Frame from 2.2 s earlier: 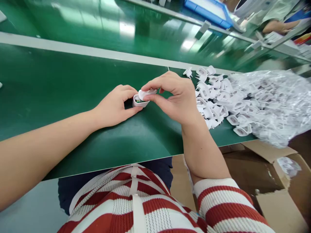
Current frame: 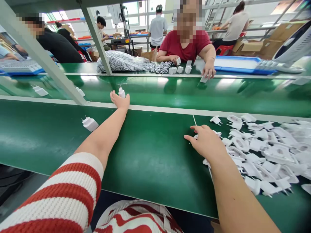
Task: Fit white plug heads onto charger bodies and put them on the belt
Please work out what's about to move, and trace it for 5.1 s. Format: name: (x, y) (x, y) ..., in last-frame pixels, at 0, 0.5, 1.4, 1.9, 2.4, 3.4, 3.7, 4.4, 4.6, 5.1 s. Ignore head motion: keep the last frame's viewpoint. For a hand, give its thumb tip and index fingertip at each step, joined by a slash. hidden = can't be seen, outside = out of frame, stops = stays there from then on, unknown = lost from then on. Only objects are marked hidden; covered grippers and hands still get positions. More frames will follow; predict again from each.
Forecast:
white charger body: (122, 95) (112, 102) (112, 102) (112, 102) (112, 102) hidden hidden hidden hidden hidden
white two-pin plug head: (121, 90) (110, 98) (110, 98) (110, 98) (110, 98) hidden hidden hidden hidden hidden
assembled white charger: (90, 124) (89, 124) (153, 148) (153, 149) (151, 148) stops
white two-pin plug head: (196, 137) (190, 136) (189, 149) stops
left hand: (128, 96)/(117, 91) (98, 128)/(77, 123) (154, 153)/(159, 145) (154, 154)/(159, 144) (153, 148)/(155, 145) (160, 166)/(154, 145) (154, 148)/(154, 145) (150, 145)/(155, 147) (150, 145)/(155, 146) (150, 147)/(152, 152)
right hand: (187, 135)/(191, 129) (186, 135)/(180, 129) (152, 152)/(148, 140) (152, 150)/(148, 140) (153, 148)/(146, 140) (146, 153)/(144, 142) stops

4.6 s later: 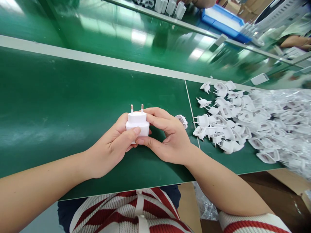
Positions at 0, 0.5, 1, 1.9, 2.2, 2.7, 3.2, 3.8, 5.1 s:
assembled white charger: (138, 125) (137, 126) (137, 128) (131, 128) (130, 129) (130, 131) (131, 129) (131, 129) hidden
white two-pin plug head: (181, 121) (181, 121) (181, 121) (181, 121) (181, 121) (181, 121) (181, 121) (181, 121) (164, 112)
left hand: (140, 124)/(146, 124) (141, 128)/(143, 133) (143, 131)/(142, 129) (136, 124)/(138, 131) (136, 122)/(140, 127) (136, 121)/(141, 128) (135, 126)/(141, 125) (135, 130)/(140, 126) (117, 77)/(114, 70)
right hand: (135, 140)/(131, 121) (137, 140)/(132, 122) (138, 136)/(131, 121) (132, 146)/(129, 121) (133, 147)/(129, 121) (132, 150)/(129, 122) (134, 142)/(129, 120) (137, 137)/(128, 119) (160, 122)/(161, 113)

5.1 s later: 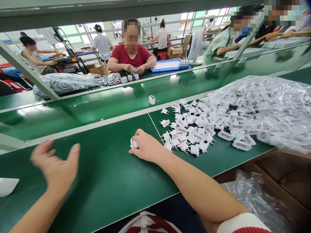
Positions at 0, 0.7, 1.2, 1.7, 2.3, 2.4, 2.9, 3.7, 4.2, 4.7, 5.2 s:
white two-pin plug head: (135, 144) (134, 138) (107, 147) (92, 166) (88, 168) (88, 169) (86, 170) (68, 173) (67, 166) (67, 167) (45, 171)
white charger body: (152, 100) (141, 100) (113, 153) (109, 162) (106, 163) (106, 163) (103, 164) (75, 168) (73, 168) (72, 170) (61, 172)
left hand: (91, 140)/(93, 135) (145, 103)/(142, 102) (121, 155)/(122, 145) (123, 161)/(124, 153) (123, 161)/(124, 155) (123, 161)/(124, 156) (123, 161)/(123, 157) (110, 161)/(112, 151) (115, 165)/(109, 151) (114, 168)/(107, 156) (111, 155)/(113, 152)
right hand: (130, 152)/(132, 145) (127, 144)/(130, 136) (116, 144)/(114, 144) (119, 152)/(112, 150) (115, 155)/(115, 153) (115, 155)/(115, 153) (116, 152)/(114, 157) (113, 159)/(106, 155) (109, 165)/(109, 152) (108, 169)/(105, 156) (109, 174)/(107, 148)

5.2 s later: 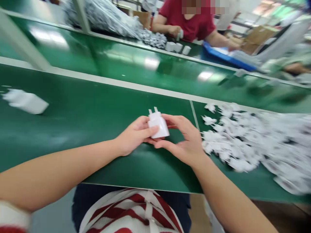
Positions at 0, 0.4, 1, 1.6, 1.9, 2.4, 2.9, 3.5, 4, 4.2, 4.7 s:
white two-pin plug head: hidden hidden hidden (117, 54) (107, 52) (58, 41) (58, 41) (58, 41) hidden hidden hidden
white charger body: (159, 128) hidden (128, 135) (119, 63) (110, 62) (70, 56) (70, 56) (70, 56) hidden hidden hidden
pile of white plug heads: (236, 139) (236, 139) (236, 139) (236, 139) (236, 139) (236, 139) (236, 139) (236, 139) (231, 130) (228, 128) hidden
left hand: (165, 128)/(157, 124) (161, 137)/(156, 129) (160, 128)/(159, 119) (127, 70)/(120, 67) (127, 73)/(106, 62) (130, 91)/(115, 78) (142, 108)/(134, 96) (141, 106)/(136, 95) stops
right hand: (153, 146)/(160, 118) (160, 141)/(159, 124) (156, 133)/(161, 112) (155, 135)/(154, 124) (154, 135)/(153, 125) (154, 135)/(152, 125) (153, 133)/(153, 125) (188, 147)/(200, 130) (211, 144)/(236, 132) (243, 139)/(259, 132) unknown

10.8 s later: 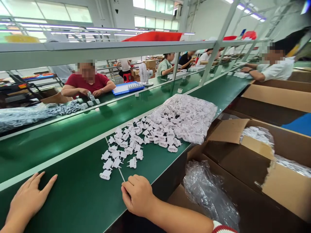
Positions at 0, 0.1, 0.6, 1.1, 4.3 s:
left hand: (54, 175)/(43, 172) (53, 175)/(45, 169) (54, 176)/(45, 172) (57, 177)/(49, 171) (71, 162)/(84, 160)
right hand: (124, 189)/(126, 193) (125, 188)/(125, 192) (125, 184)/(125, 189) (126, 182)/(129, 182) (89, 176)/(102, 175)

